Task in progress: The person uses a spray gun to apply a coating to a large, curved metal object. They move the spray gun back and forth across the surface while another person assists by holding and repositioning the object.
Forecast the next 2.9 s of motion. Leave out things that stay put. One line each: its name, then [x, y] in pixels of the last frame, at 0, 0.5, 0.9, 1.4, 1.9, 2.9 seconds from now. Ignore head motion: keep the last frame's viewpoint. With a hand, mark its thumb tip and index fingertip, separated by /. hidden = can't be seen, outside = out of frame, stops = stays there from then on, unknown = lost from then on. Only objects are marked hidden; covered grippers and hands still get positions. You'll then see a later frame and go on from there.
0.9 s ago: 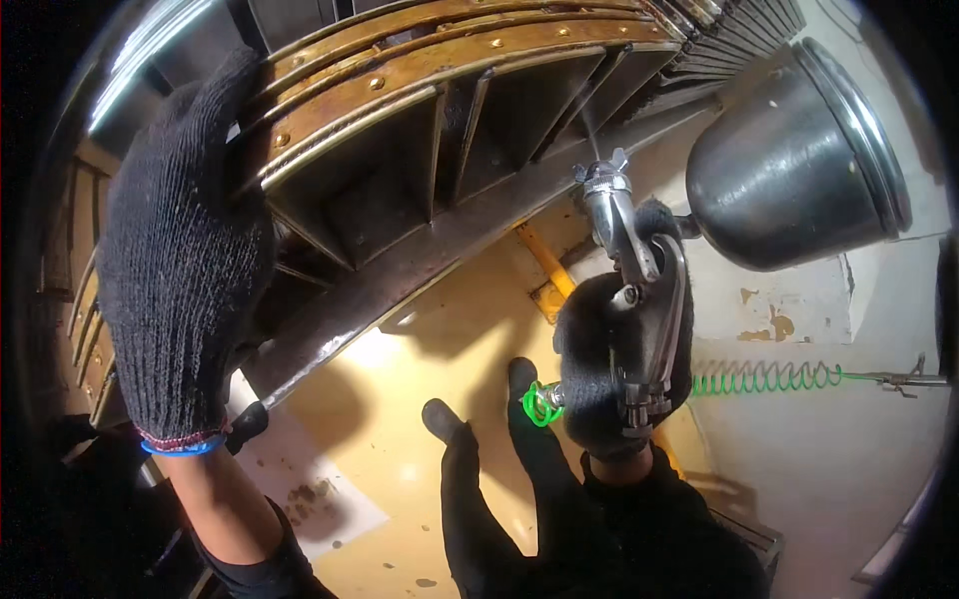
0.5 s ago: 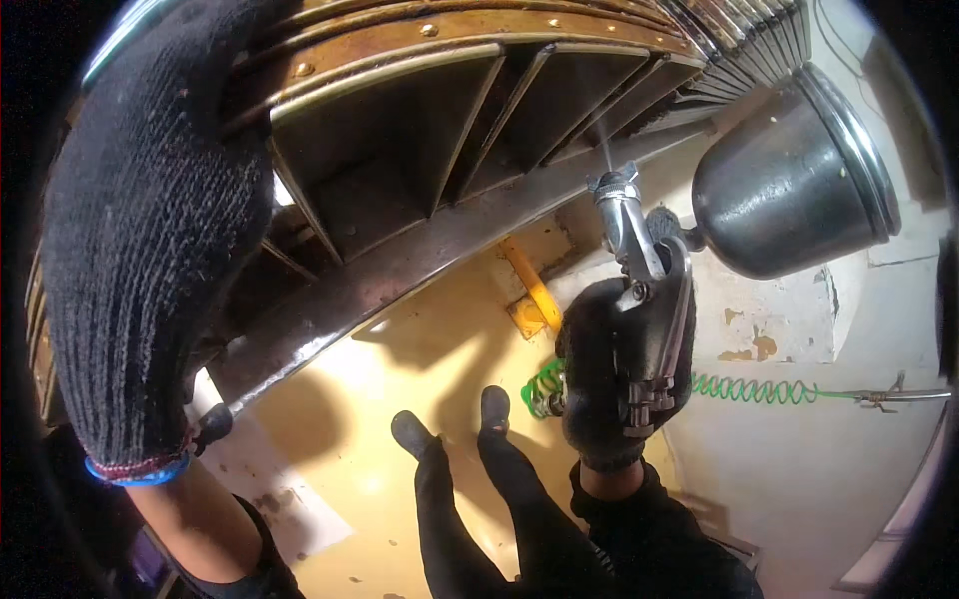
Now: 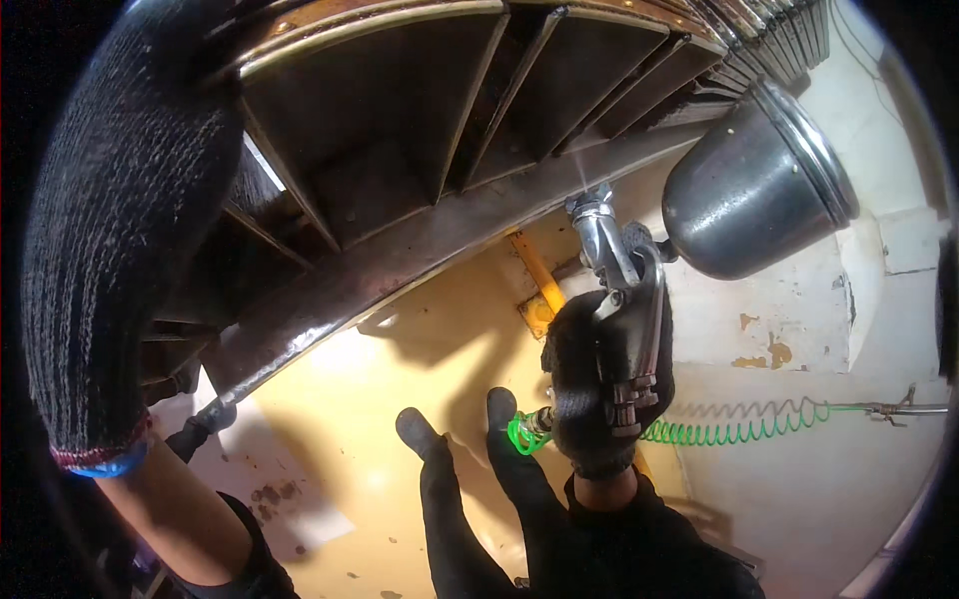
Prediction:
metal spray gun with cup and green coiled hose: [614, 262] [610, 272] [597, 276] [553, 294] [605, 272] [613, 280]
left hand: [175, 144]/[226, 36] [171, 116]/[225, 7] [175, 88]/outside [125, 131]/outside [135, 136]/outside [196, 95]/outside
right hand: [585, 312]/[607, 268] [596, 320]/[595, 273] [586, 341]/[581, 302] [590, 292]/[553, 288] [645, 265]/[565, 276] [599, 321]/[602, 266]

